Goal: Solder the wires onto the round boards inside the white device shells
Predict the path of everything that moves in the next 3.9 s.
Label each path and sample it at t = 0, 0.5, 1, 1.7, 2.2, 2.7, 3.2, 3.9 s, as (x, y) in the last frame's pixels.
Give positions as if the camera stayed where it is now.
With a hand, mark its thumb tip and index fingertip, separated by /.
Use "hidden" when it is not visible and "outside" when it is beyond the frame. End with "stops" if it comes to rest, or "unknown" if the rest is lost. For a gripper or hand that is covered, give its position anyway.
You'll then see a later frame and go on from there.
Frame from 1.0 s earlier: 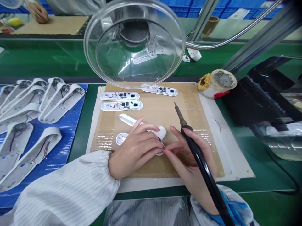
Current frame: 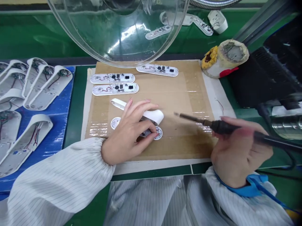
black soldering iron: (234, 130) (225, 147) (222, 148) (231, 145) (231, 146) (225, 148) (220, 151) (230, 146)
right hand: (238, 124)/(225, 120) (208, 137)/(200, 138) (209, 138)/(202, 139) (222, 136)/(213, 137) (222, 136)/(212, 138) (208, 140)/(200, 140) (202, 143)/(195, 141) (227, 139)/(215, 137)

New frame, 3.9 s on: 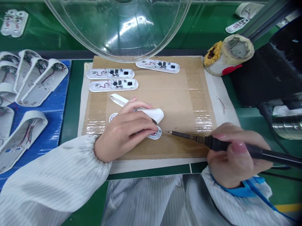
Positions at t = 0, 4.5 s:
black soldering iron: (234, 147) (199, 156)
left hand: (152, 129)/(156, 131) (128, 157)/(140, 161)
right hand: (230, 139)/(218, 137) (176, 164)/(181, 145)

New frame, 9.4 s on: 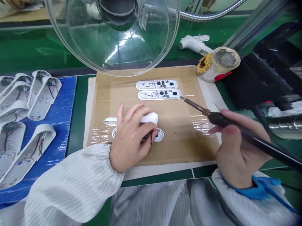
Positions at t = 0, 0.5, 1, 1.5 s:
black soldering iron: (238, 130) (224, 140) (219, 140) (225, 131)
right hand: (228, 126)/(227, 113) (211, 131)/(202, 132) (201, 133)/(197, 131) (233, 124)/(217, 126)

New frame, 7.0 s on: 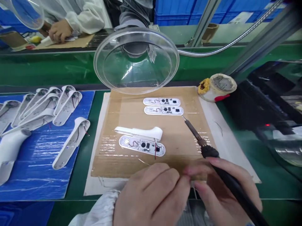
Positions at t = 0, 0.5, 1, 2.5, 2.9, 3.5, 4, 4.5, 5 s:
black soldering iron: (226, 178) (218, 174) (220, 171) (224, 175) (223, 165) (186, 162) (182, 160) (230, 153) (217, 166)
thin solder wire: hidden (122, 150) (123, 130) (130, 137) (108, 121) (112, 110) stops
left hand: (187, 190)/(191, 182) (168, 167)/(170, 172) (153, 144)/(155, 149) (155, 156)/(156, 157) (140, 135)/(143, 136) (158, 155)/(159, 154) (157, 152)/(158, 153) stops
right hand: (194, 176)/(210, 160) (199, 171)/(206, 156) (206, 164)/(201, 157) (211, 175)/(209, 162) (220, 165)/(214, 150) (162, 159)/(171, 135) (159, 157)/(166, 134) (214, 147)/(220, 134) (207, 158)/(198, 160)

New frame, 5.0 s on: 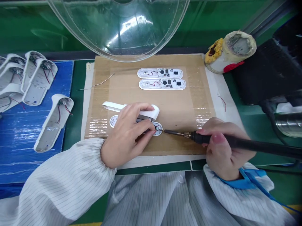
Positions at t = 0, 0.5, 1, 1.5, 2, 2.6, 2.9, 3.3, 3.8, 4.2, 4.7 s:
black soldering iron: (224, 141) (231, 144) (237, 132) (231, 141) (223, 141) (241, 127) (248, 124) (296, 111) (292, 94) (229, 133) (224, 132)
left hand: (151, 129)/(155, 132) (151, 128)/(153, 132) (153, 129)/(154, 129) (154, 129)/(155, 132) (153, 129)/(155, 132) (153, 129)/(156, 131) (151, 128)/(160, 128) (152, 131)/(160, 132) (150, 124)/(158, 124) (153, 126)/(155, 128) (154, 125)/(154, 127)
right hand: (213, 133)/(201, 135) (222, 131)/(210, 135) (240, 122)/(221, 130) (220, 130)/(206, 135) (210, 132)/(200, 136) (257, 115)/(238, 123) (267, 109)/(243, 123) outside/(280, 106) (258, 82)/(269, 68) (212, 126)/(202, 127) (205, 125)/(198, 127)

